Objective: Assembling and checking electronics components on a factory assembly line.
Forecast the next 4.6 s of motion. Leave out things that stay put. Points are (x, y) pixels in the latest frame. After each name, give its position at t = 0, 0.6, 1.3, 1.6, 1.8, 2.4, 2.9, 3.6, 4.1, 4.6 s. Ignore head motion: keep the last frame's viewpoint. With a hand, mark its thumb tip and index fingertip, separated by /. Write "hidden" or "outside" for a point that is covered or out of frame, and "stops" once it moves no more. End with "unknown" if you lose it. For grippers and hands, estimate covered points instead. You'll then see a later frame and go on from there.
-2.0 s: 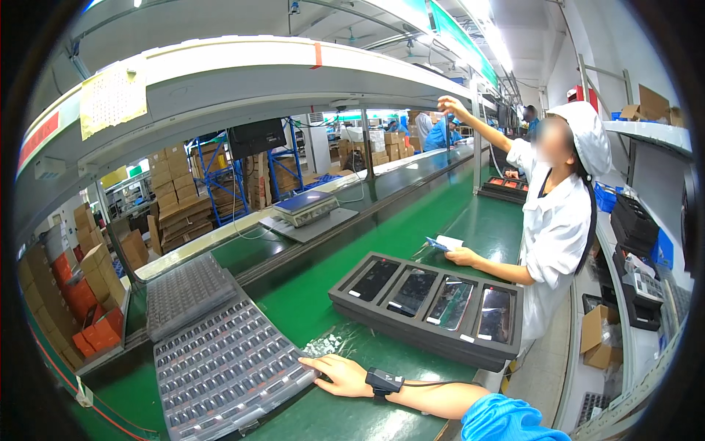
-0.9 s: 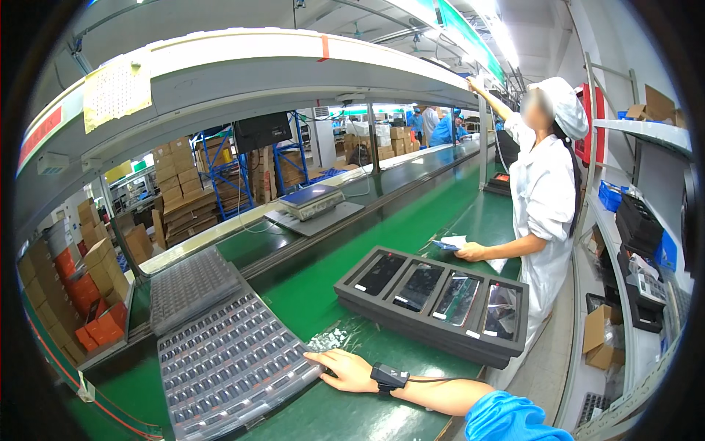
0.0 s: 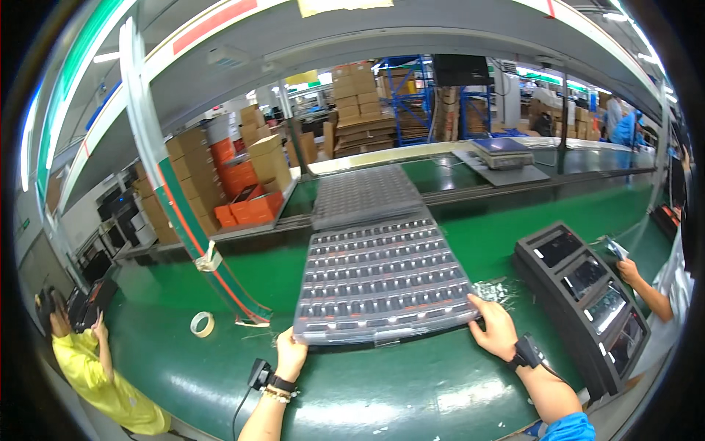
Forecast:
left hand: (306, 334)/(310, 325) (306, 335)/(308, 327) (296, 337)/(298, 327) (304, 338)/(306, 329) (306, 340)/(309, 330) (298, 339)/(302, 334) (288, 336)/(293, 337) stops

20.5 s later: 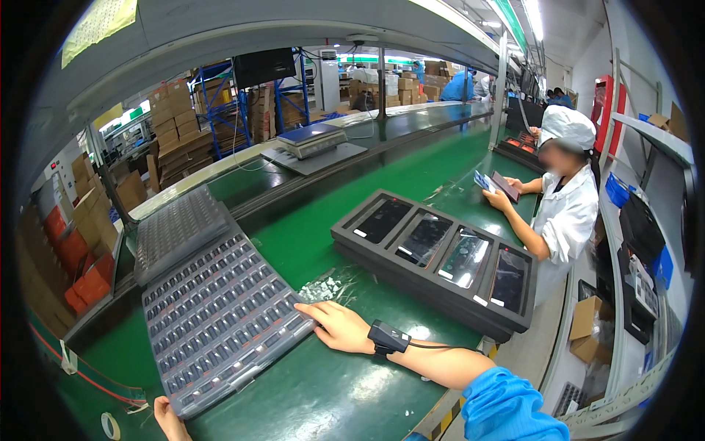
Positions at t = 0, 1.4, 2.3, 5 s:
clear plastic tray filled with small black components: (222, 320) (218, 320) (216, 320) (229, 287)

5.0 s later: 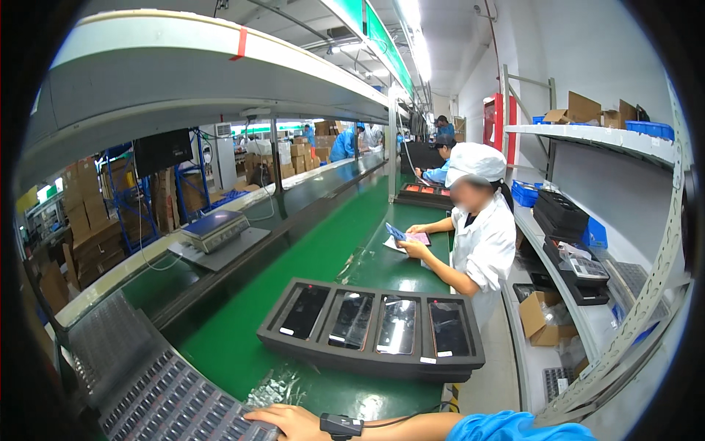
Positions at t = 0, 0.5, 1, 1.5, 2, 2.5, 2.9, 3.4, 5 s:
clear plastic tray filled with small black components: (176, 412) (176, 409) (183, 429) outside outside outside outside outside outside
right hand: (275, 434)/(245, 419) (273, 434)/(247, 420) (277, 430)/(243, 412) (290, 436)/(255, 419) (293, 428)/(255, 415) (295, 429)/(258, 416) (291, 429)/(257, 417) (296, 424)/(263, 414) (294, 427)/(256, 413)

